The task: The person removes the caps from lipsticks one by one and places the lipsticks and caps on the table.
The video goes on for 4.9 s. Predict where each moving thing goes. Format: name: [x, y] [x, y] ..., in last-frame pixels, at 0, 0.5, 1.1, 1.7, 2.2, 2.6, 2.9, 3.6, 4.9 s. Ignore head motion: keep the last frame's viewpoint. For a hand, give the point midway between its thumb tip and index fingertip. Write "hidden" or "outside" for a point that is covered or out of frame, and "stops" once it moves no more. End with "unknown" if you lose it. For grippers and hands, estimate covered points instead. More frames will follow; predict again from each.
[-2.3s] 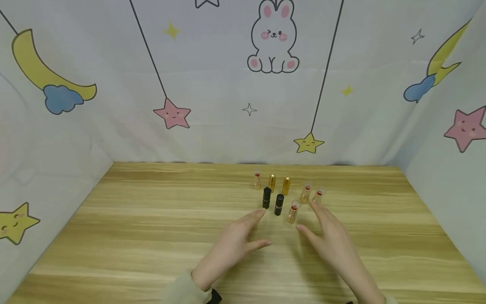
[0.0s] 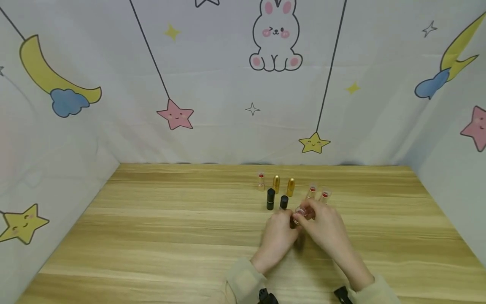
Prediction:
gold lipstick with red tip: [297, 220] [297, 221] [298, 221] [297, 223] [294, 228] [287, 229] [279, 228] [258, 221] [212, 205]
clear lipstick cap: [300, 212] [300, 212] [301, 213] [302, 212] [304, 214] [305, 216] [302, 219] [283, 226] [234, 203]
left hand: [292, 224] [292, 224] [293, 225] [292, 227] [289, 231] [282, 233] [275, 232] [257, 225] [213, 208]
right hand: [290, 211] [291, 212] [292, 211] [294, 210] [295, 211] [295, 211] [293, 215] [273, 225] [226, 203]

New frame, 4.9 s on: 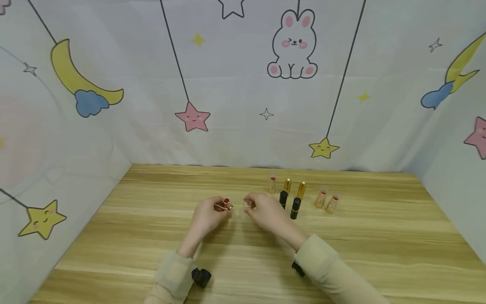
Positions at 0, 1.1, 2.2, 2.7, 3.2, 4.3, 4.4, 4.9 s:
gold lipstick with red tip: [227, 205] [214, 192] stops
clear lipstick cap: [248, 204] [228, 192] stops
left hand: [227, 209] [213, 194] [211, 193] [205, 189] [200, 180] [237, 183] [241, 184] [263, 195]
right hand: [239, 204] [222, 189] [220, 191] [220, 188] [220, 181] [247, 193] [252, 195] [276, 197]

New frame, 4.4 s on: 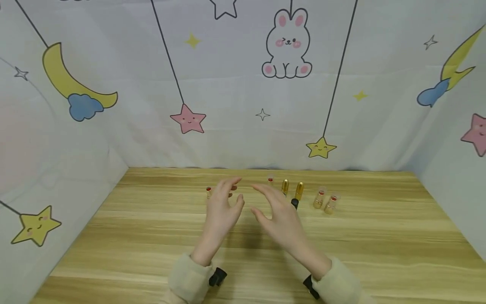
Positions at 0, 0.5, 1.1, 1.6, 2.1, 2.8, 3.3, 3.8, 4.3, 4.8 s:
left hand: [238, 186] [259, 197] [281, 209] [283, 211] [287, 211] stops
right hand: [248, 196] [273, 198] [291, 201] [290, 200] [289, 201] [288, 204] [289, 202] [292, 197] stops

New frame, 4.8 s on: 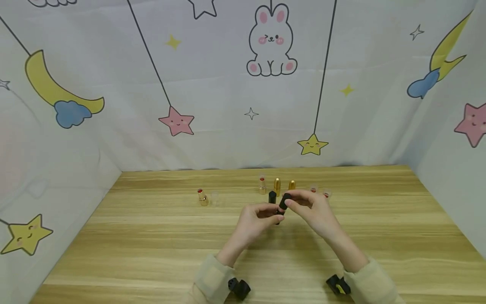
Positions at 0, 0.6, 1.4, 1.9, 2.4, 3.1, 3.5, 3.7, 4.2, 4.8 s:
black lipstick with pink tube: [279, 217] [278, 218] [267, 217] [242, 217] [216, 216] [198, 212] stops
round black lipstick cap: [286, 201] [284, 201] [286, 199] [272, 208] [248, 220] [223, 215] [217, 212] [214, 214] stops
left hand: [279, 212] [278, 213] [267, 214] [244, 214] [217, 214] [199, 210] stops
right hand: [281, 196] [279, 197] [280, 195] [265, 204] [242, 216] [217, 213] [211, 211] stops

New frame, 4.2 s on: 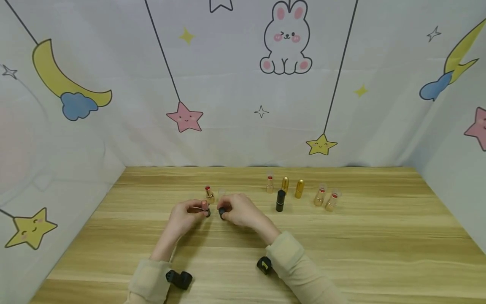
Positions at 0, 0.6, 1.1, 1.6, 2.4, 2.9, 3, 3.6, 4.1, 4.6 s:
left hand: [204, 208] [204, 209] [204, 208] [202, 205] [202, 196] [204, 193] [206, 192] [227, 189] [246, 191] [266, 198]
right hand: [216, 211] [216, 211] [215, 213] [215, 210] [213, 199] [219, 195] [223, 193] [252, 184] [267, 184] [276, 188]

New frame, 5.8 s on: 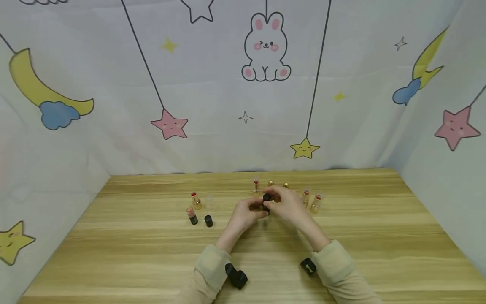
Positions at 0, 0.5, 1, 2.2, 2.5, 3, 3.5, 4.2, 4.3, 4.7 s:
black lipstick with gold tube: [266, 210] [265, 210] [266, 210] [264, 209] [265, 208] [263, 211] [253, 218] [230, 223] [227, 224] [207, 229]
faceted black lipstick cap: [267, 199] [267, 199] [267, 198] [267, 196] [269, 196] [274, 200] [269, 207] [247, 220] [245, 221] [233, 225]
left hand: [262, 206] [263, 206] [263, 206] [262, 207] [262, 208] [261, 211] [251, 217] [229, 221] [225, 222] [207, 227]
right hand: [259, 196] [258, 196] [258, 195] [259, 192] [262, 191] [266, 194] [260, 202] [238, 214] [236, 216] [225, 220]

